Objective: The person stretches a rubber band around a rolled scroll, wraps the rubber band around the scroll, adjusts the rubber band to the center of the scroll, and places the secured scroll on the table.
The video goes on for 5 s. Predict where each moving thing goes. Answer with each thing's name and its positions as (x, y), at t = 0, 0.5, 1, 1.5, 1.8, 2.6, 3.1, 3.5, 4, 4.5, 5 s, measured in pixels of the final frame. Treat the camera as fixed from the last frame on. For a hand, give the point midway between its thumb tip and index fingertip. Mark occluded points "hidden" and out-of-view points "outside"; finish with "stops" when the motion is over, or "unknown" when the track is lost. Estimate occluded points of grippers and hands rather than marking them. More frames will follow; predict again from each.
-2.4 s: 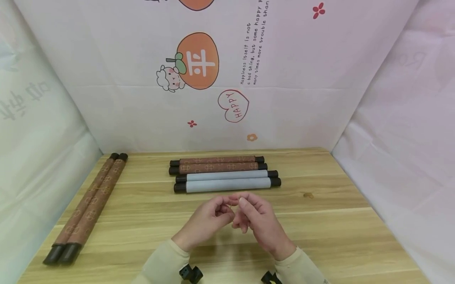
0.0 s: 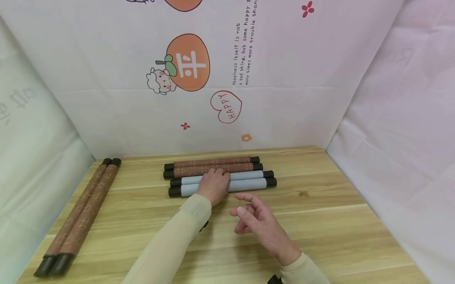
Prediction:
light blue rolled scroll: (222, 184) (220, 188) (217, 192) (216, 194) (216, 194) (216, 197) (215, 197) (214, 199) (210, 200) (198, 205) (189, 210)
thin yellow rubber band: (240, 203) (240, 204) (240, 205) (239, 205) (238, 204) (240, 205) (241, 205) (240, 206) (242, 205) (247, 200) (254, 199)
left hand: (232, 182) (229, 184) (230, 188) (230, 194) (234, 195) (235, 197) (232, 196) (233, 199) (234, 198) (224, 200) (216, 204)
right hand: (241, 203) (241, 203) (241, 204) (240, 204) (240, 204) (241, 204) (241, 204) (240, 205) (242, 204) (248, 198) (255, 198)

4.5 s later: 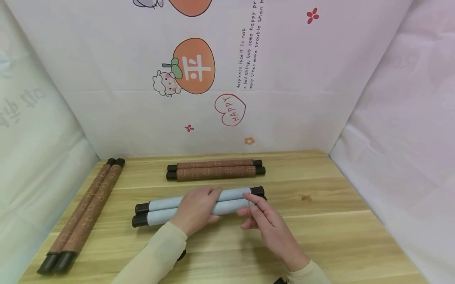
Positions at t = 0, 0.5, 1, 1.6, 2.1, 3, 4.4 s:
light blue rolled scroll: (200, 207) (192, 211) (190, 214) (192, 215) (195, 218) (196, 222) (195, 224)
thin yellow rubber band: (250, 203) (257, 201) (266, 202) (256, 212) (251, 216) (249, 219) (242, 216)
left hand: (226, 202) (218, 206) (215, 209) (216, 214) (219, 218) (229, 220) (232, 216)
right hand: (251, 200) (257, 200) (266, 200) (257, 210) (250, 215) (250, 221) (248, 220)

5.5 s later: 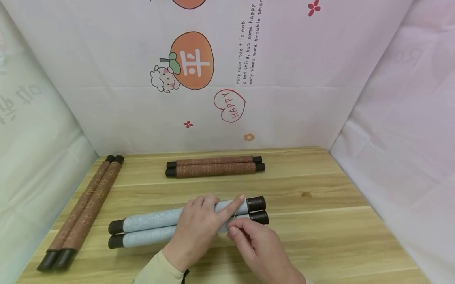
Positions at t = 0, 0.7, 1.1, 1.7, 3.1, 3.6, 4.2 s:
light blue rolled scroll: (189, 223) (184, 219) (184, 220) (182, 217) (192, 213) (191, 216) (180, 218)
thin yellow rubber band: (235, 217) (240, 209) (229, 222) (230, 220) (243, 219) (234, 219) (243, 225)
left hand: (233, 206) (222, 199) (221, 199) (217, 195) (222, 201) (223, 208) (218, 214)
right hand: (235, 229) (244, 232) (235, 259) (237, 256) (266, 215) (260, 208) (258, 198)

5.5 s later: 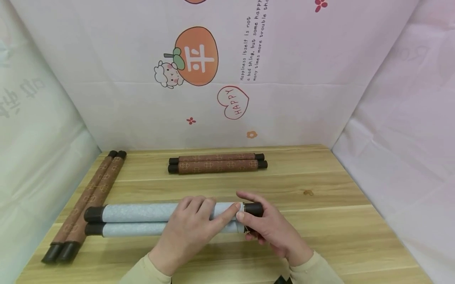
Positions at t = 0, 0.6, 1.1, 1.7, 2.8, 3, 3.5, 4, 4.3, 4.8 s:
light blue rolled scroll: (176, 219) (178, 224) (178, 222) (176, 225) (177, 227) (178, 226) (179, 228) (182, 229) (181, 230) (177, 229)
left hand: (230, 207) (226, 212) (223, 210) (226, 204) (229, 210) (226, 210) (222, 218) stops
right hand: (242, 203) (242, 206) (247, 210) (250, 214) (249, 199) (252, 197) (249, 201) (246, 205) (244, 206) (244, 219)

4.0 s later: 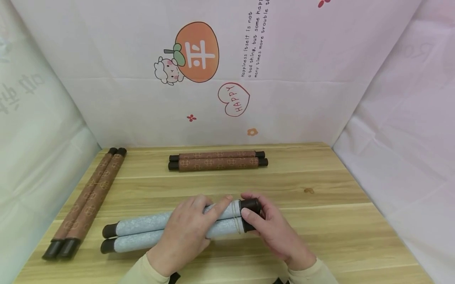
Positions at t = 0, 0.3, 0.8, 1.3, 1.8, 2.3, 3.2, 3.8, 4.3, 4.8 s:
light blue rolled scroll: (182, 226) (181, 227) (177, 227) (181, 227) (185, 228) (190, 229) (204, 222) (209, 219) stops
left hand: (223, 216) (224, 216) (222, 215) (223, 215) (225, 214) (228, 216) (208, 217) (192, 220) stops
right hand: (246, 203) (245, 204) (244, 217) (247, 218) (245, 221) (239, 222) (249, 221) (253, 216) (260, 215) (262, 218)

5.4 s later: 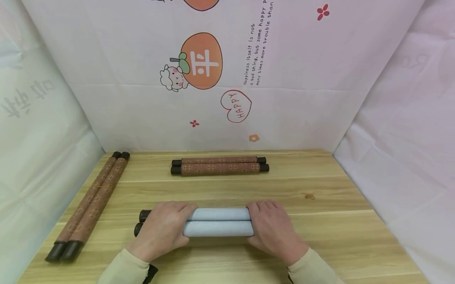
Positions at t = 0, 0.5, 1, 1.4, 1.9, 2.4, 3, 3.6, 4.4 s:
light blue rolled scroll: (211, 222) (216, 224) (212, 222) (210, 221) (213, 223) (217, 225) (223, 226) (219, 224) (219, 224)
left hand: (197, 221) (200, 222) (197, 221) (197, 220) (198, 222) (202, 223) stops
right hand: (253, 223) (242, 226) (249, 222) (260, 219) (255, 222) (246, 224) (234, 227) (243, 225) (253, 223)

